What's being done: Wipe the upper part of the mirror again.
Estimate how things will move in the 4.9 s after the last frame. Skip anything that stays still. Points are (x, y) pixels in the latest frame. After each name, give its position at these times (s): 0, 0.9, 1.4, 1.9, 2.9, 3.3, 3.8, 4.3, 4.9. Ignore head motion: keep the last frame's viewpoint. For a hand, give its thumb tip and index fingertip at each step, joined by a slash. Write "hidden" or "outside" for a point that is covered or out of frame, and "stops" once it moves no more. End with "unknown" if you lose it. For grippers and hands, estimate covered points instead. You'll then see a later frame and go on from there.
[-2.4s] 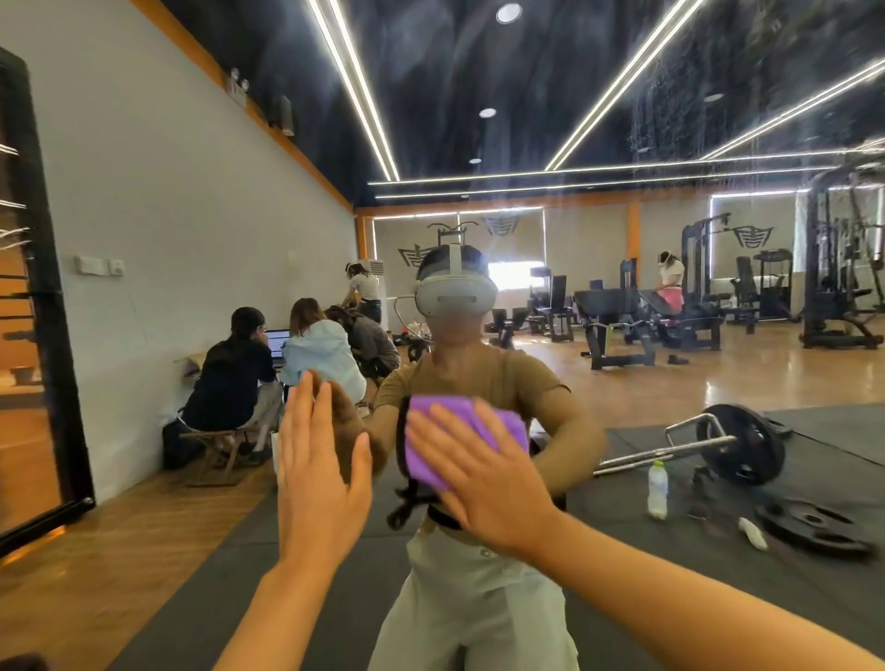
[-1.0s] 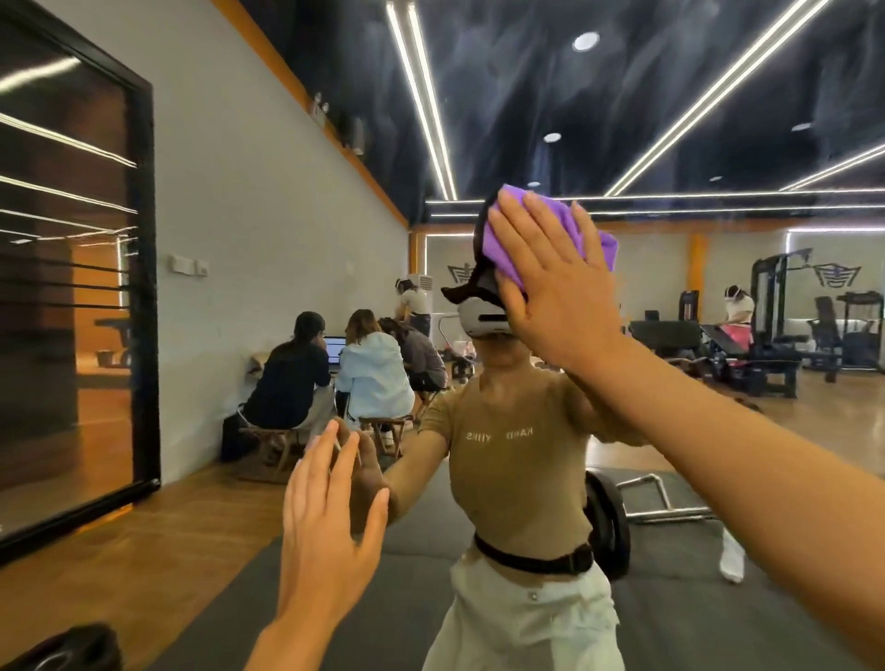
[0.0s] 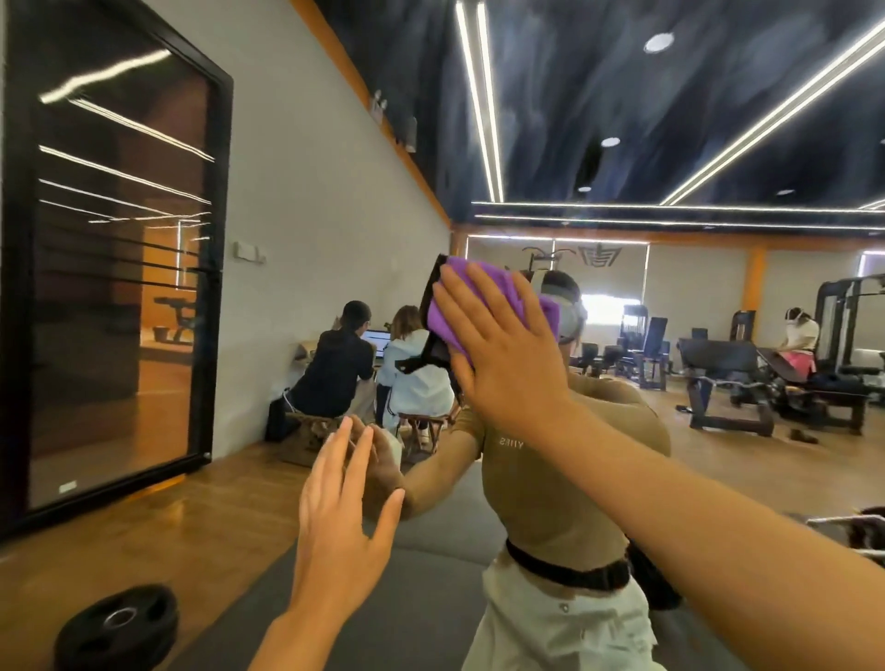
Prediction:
purple cleaning cloth with black trim: (489, 310) (433, 375) (457, 486) (524, 601) (646, 661) (785, 367) (726, 641) (841, 354) (850, 402)
left hand: (400, 487)/(365, 423) (355, 495)/(339, 436) (356, 547)/(332, 477) (427, 563)/(382, 499) (560, 574)/(497, 506) (554, 578)/(492, 505) (599, 609)/(532, 527) (666, 614)/(605, 526) (681, 619)/(618, 529)
right hand: (450, 337)/(447, 279) (399, 408)/(390, 350) (429, 513)/(408, 457) (488, 635)/(473, 574) outside/(588, 636) (724, 388)/(731, 322) outside/(668, 607) (781, 369)/(796, 302) (797, 416)/(793, 344)

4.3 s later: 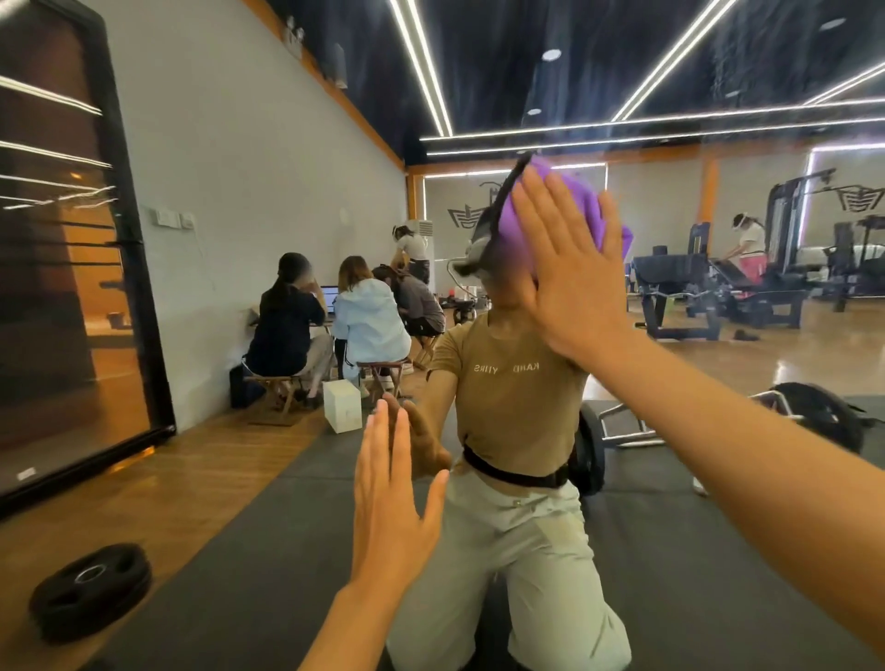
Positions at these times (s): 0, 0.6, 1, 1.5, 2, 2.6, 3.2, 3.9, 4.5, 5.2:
purple cleaning cloth with black trim: (560, 228) (569, 270) (574, 341) (627, 335) (639, 470) (631, 393) (589, 647) (516, 579) (499, 374) (425, 551)
left hand: (447, 468)/(395, 406) (460, 470)/(408, 408) (459, 470)/(407, 408) (470, 467)/(407, 409) (469, 470)/(406, 414) (467, 468)/(406, 414) (478, 569)/(417, 503) (448, 563)/(379, 506) (423, 583)/(375, 509) (334, 578)/(283, 516)
right hand: (516, 249)/(525, 187) (531, 289)/(527, 226) (543, 370)/(522, 316) (600, 356)/(590, 297) (599, 492)/(601, 437) (588, 402)/(609, 349) outside/(548, 624) (499, 620)/(470, 569) (466, 393)/(466, 337) (419, 581)/(378, 536)

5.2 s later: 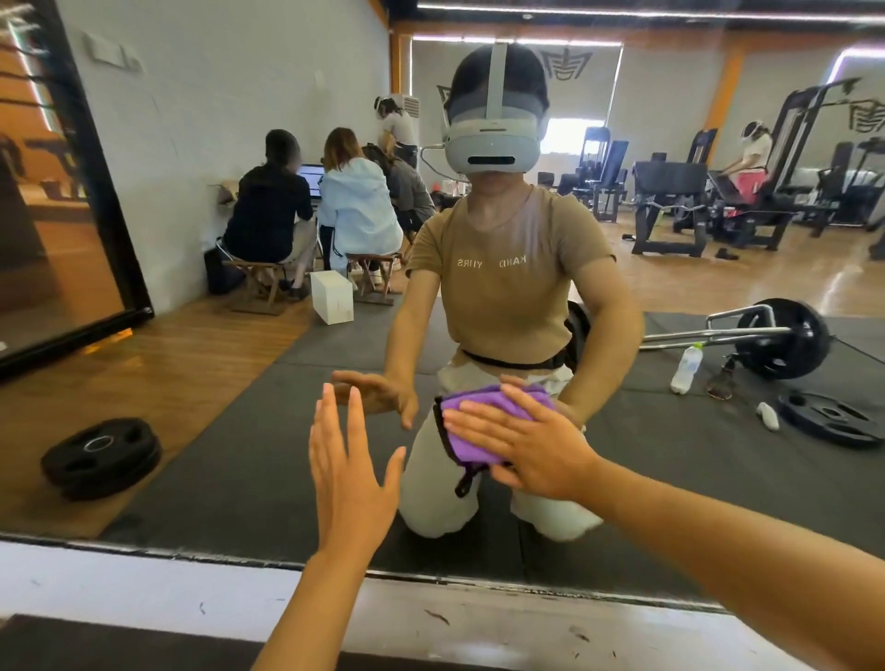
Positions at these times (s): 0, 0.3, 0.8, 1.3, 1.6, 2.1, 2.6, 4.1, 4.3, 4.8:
purple cleaning cloth with black trim: (495, 426) (530, 187) (413, 462) (408, 177) (351, 418) (306, 255) (280, 469) (306, 492) (307, 484) (293, 406)
left hand: (403, 448)/(350, 388) (374, 423)/(316, 366) (349, 428)/(303, 363) (333, 432)/(296, 367) (285, 436)/(249, 377) (255, 456)/(224, 400) (211, 480)/(192, 425) (229, 474)/(204, 429) (231, 475)/(207, 431) (239, 487)/(214, 436)
right hand: (485, 453)/(450, 411) (481, 213)/(495, 140) (411, 493)/(373, 450) (358, 193)/(372, 131) (349, 454)/(305, 409) (285, 277)/(265, 218) (291, 499)/(229, 470) (289, 529)/(251, 496) (296, 510)/(251, 487) (279, 430)/(245, 392)

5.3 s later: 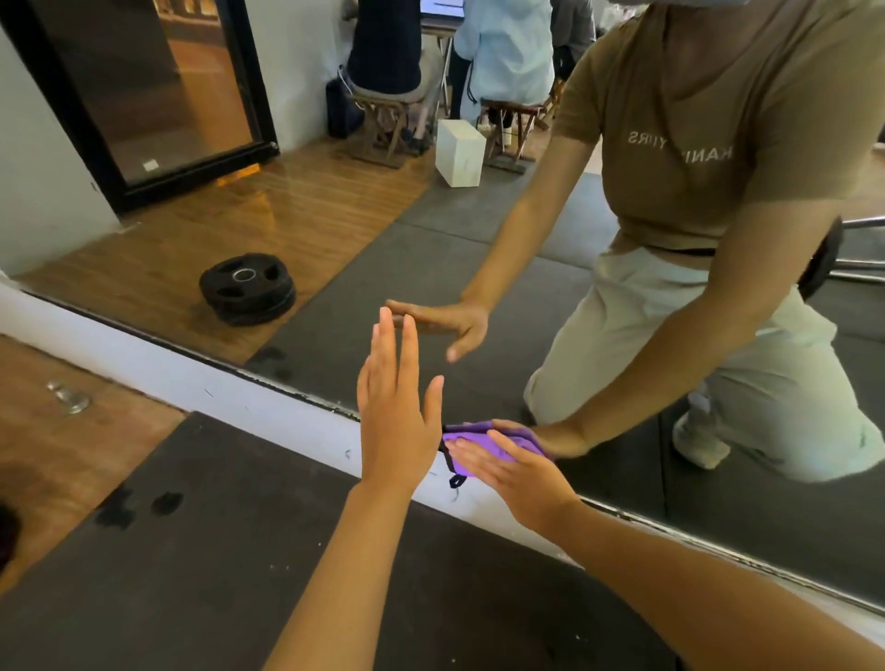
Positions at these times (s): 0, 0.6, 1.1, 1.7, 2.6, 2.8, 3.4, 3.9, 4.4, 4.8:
purple cleaning cloth with black trim: (492, 448) (627, 361) (591, 469) (708, 442) outside outside (863, 524) outside outside outside
left hand: (439, 369)/(405, 314) (493, 400)/(453, 344) (537, 408)/(481, 350) (562, 413)/(478, 355) (777, 464)/(695, 370) (809, 462)/(721, 371) (843, 458)/(724, 373) outside outside outside
right hand: (493, 482)/(457, 453) (598, 381)/(587, 341) (593, 491)/(560, 468) (692, 467)/(681, 419) outside (841, 463)/outside (827, 541)/(822, 508) outside outside outside

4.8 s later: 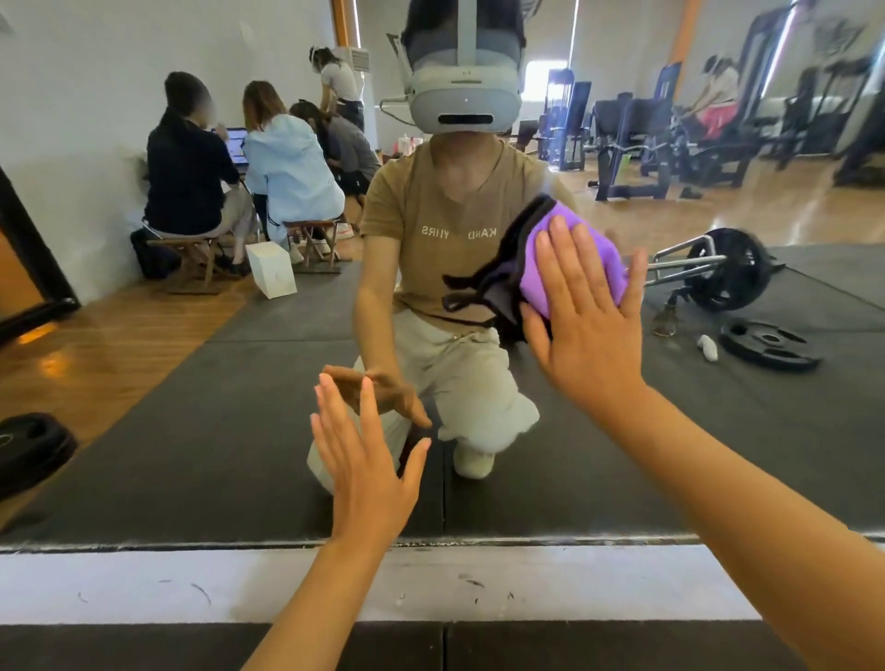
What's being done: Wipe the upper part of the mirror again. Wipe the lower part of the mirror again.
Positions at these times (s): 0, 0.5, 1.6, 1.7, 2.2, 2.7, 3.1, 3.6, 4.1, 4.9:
purple cleaning cloth with black trim: (567, 267) (538, 483) (564, 89) (539, 155) (546, 17) hidden hidden hidden hidden hidden
left hand: (424, 428)/(361, 375) (454, 363)/(414, 295) (419, 268)/(379, 190) (416, 267)/(376, 186) (413, 104)/(367, 0) outside unknown
right hand: (529, 294)/(549, 228) (516, 498)/(514, 455) (511, 130)/(549, 32) (489, 194)/(517, 106) (504, 80)/outside unknown

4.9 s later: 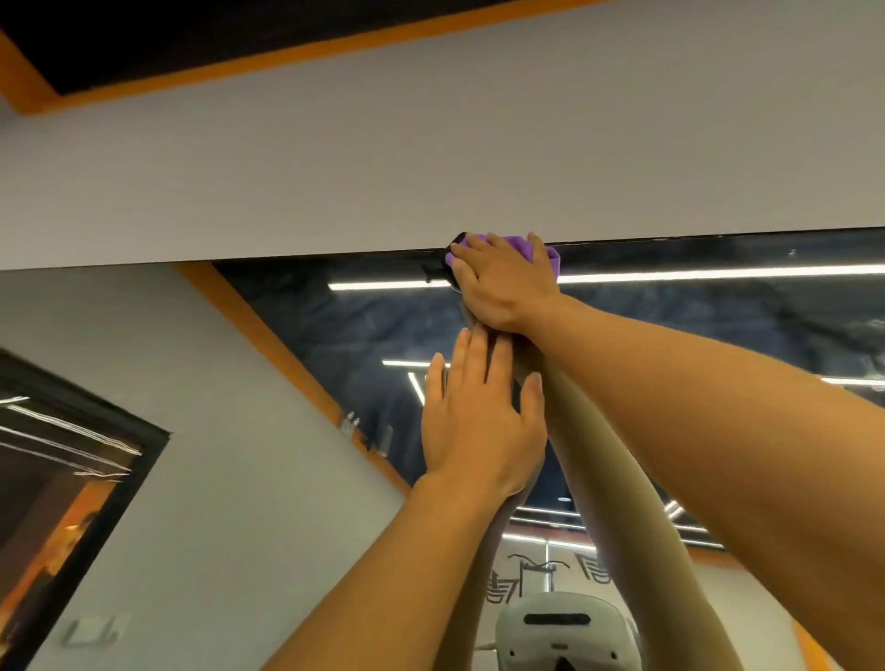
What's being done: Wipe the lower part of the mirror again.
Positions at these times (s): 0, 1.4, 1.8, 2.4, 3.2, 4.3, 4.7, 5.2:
purple cleaning cloth with black trim: (503, 260) (707, 276) outside (816, 285) outside outside outside outside
left hand: (533, 369)/(505, 314) (630, 385)/(584, 331) (716, 403)/(659, 339) (828, 404)/(755, 341) outside/(771, 347) outside/(847, 388) outside/(847, 395) outside
right hand: (461, 258)/(456, 246) (669, 298)/(648, 272) outside (786, 305)/(751, 255) outside outside outside outside

